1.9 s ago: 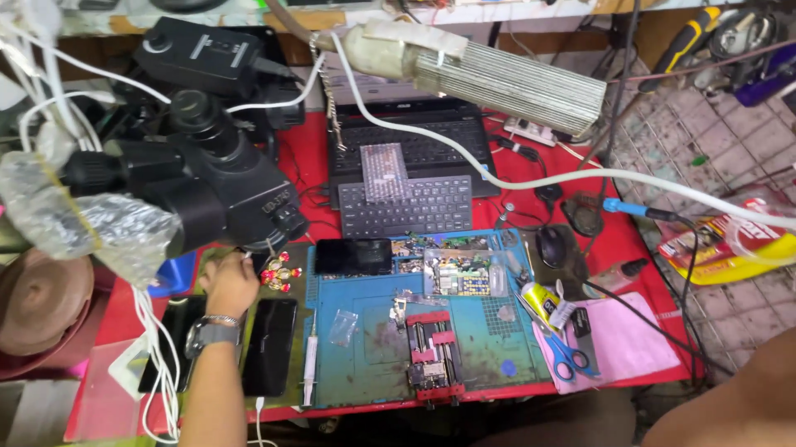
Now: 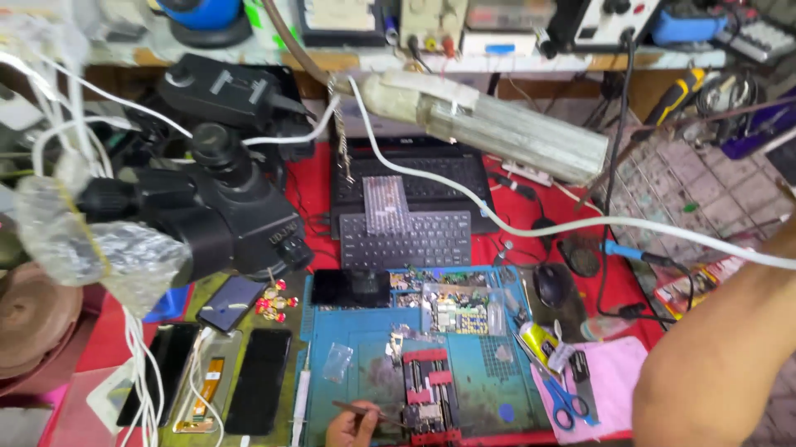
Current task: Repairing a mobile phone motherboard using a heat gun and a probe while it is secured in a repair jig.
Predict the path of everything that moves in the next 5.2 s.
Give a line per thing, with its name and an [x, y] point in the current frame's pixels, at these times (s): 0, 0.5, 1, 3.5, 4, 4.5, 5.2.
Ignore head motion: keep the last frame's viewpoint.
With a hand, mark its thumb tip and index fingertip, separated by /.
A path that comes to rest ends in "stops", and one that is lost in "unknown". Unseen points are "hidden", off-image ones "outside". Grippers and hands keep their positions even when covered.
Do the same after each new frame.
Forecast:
black heat gun: hidden outside outside hidden [545, 446] [531, 428] [523, 429]
thin metal tweezers (probe): [364, 412] [361, 411] [367, 414] [371, 424] [380, 437] stops
left hand: [376, 409]/[380, 412] [373, 402]/[376, 406] [383, 410]/[385, 413] [381, 425]/[382, 422] [396, 437]/[398, 429] stops

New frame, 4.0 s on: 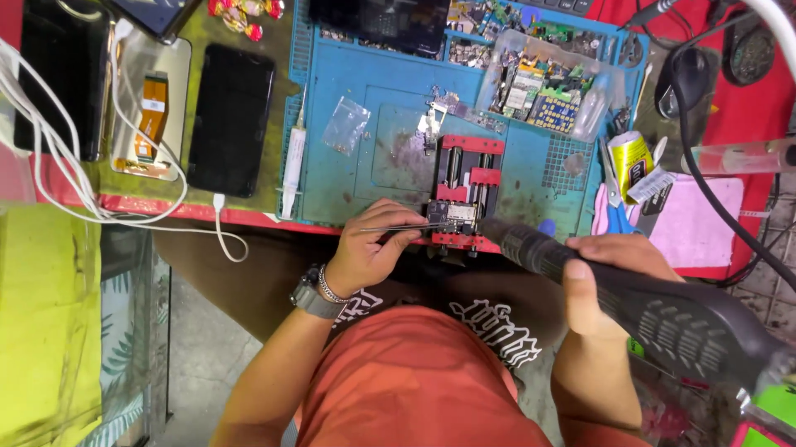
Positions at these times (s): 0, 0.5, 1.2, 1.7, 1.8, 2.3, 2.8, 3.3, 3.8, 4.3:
black heat gun: [647, 304] [622, 272] [611, 271] [609, 268] [609, 267] [612, 269] stops
right hand: [572, 257]/[589, 253] [559, 236]/[573, 238] [549, 237]/[562, 239] [549, 235]/[563, 235] [550, 234]/[565, 234] [556, 234]/[569, 236] [554, 238]/[568, 237] stops

